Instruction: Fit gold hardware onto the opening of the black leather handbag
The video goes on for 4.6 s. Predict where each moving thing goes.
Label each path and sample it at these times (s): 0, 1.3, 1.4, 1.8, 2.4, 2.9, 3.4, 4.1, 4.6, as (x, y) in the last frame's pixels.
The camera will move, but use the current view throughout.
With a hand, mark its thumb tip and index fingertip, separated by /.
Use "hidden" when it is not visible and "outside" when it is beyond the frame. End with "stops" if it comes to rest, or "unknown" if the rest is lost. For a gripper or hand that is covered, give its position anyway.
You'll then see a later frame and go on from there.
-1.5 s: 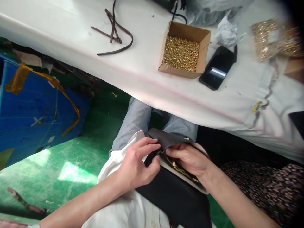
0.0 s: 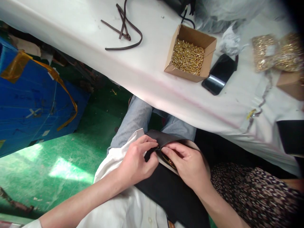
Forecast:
left hand: (156, 153)/(164, 149) (154, 153)/(161, 146) (154, 153)/(161, 146) (154, 153)/(162, 148) (155, 150)/(161, 143) (153, 146)/(159, 143) (151, 149)/(159, 151) (150, 148)/(159, 150) (149, 147)/(156, 148)

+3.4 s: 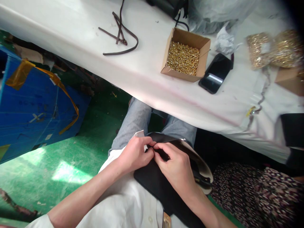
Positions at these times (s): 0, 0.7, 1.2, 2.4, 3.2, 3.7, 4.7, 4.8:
black leather handbag: (169, 175) (171, 176) (171, 176) (174, 167) (173, 165) (172, 167) (170, 172) (170, 171)
left hand: (150, 150)/(158, 151) (150, 148)/(158, 150) (149, 148)/(155, 149) (150, 138)/(154, 137) (148, 139)/(151, 138) (148, 142)/(151, 140) (145, 148)/(151, 144) (145, 149)/(151, 145)
right hand: (158, 151)/(154, 147) (159, 150)/(155, 146) (157, 149)/(156, 147) (157, 141)/(156, 138) (155, 142)/(155, 139) (154, 144)/(158, 144) (151, 148)/(154, 147) (150, 149)/(153, 148)

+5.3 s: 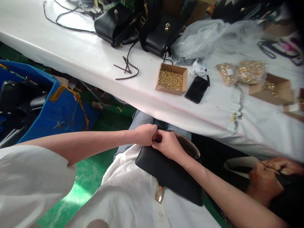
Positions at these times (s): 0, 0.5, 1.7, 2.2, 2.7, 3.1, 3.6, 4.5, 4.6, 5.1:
black leather handbag: (170, 162) (169, 165) hidden hidden (147, 150) (154, 153) (154, 152) (170, 152) (166, 155) (162, 158)

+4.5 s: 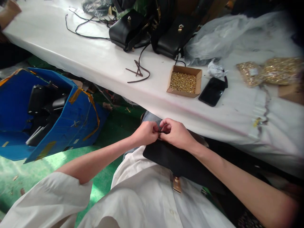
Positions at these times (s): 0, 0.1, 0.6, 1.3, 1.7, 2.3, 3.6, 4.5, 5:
black leather handbag: (181, 157) (178, 160) (174, 163) (172, 164) (173, 164) (175, 163) (174, 163) stops
left hand: (156, 135)/(159, 134) (155, 136)/(161, 130) (155, 137)/(162, 133) (157, 137)/(163, 139) (158, 137)/(160, 140) (159, 138)/(161, 140) (160, 137)/(160, 139) (157, 139)/(162, 141) (155, 140)/(162, 143)
right hand: (161, 136)/(160, 129) (162, 137)/(161, 130) (161, 143)/(163, 135) (163, 142)/(162, 134) (165, 139)/(164, 138) (168, 138)/(165, 135) (168, 138)/(164, 139) (163, 139)/(163, 138) (162, 140)/(163, 142)

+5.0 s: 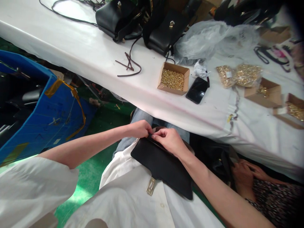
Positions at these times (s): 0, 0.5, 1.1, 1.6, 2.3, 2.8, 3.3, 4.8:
left hand: (146, 136)/(153, 138) (146, 136)/(153, 139) (148, 137)/(152, 138) (147, 138)/(152, 139) (146, 137)/(151, 139) (148, 137)/(150, 140) (150, 139)/(153, 140) (143, 141)/(148, 144)
right hand: (153, 136)/(154, 137) (154, 137)/(154, 138) (153, 138)/(153, 137) (154, 139)/(151, 136) (154, 138)/(153, 137) (155, 137)/(152, 135) (156, 137)/(153, 138) (146, 141)/(148, 138)

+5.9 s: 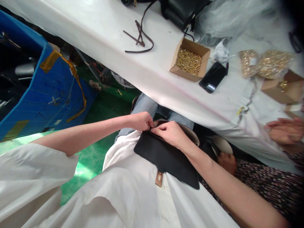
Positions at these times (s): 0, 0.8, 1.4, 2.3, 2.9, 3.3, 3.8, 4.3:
left hand: (147, 130)/(152, 132) (148, 131)/(152, 132) (149, 130)/(153, 132) (148, 128)/(154, 130) (148, 128)/(155, 130) (147, 127)/(155, 124) stops

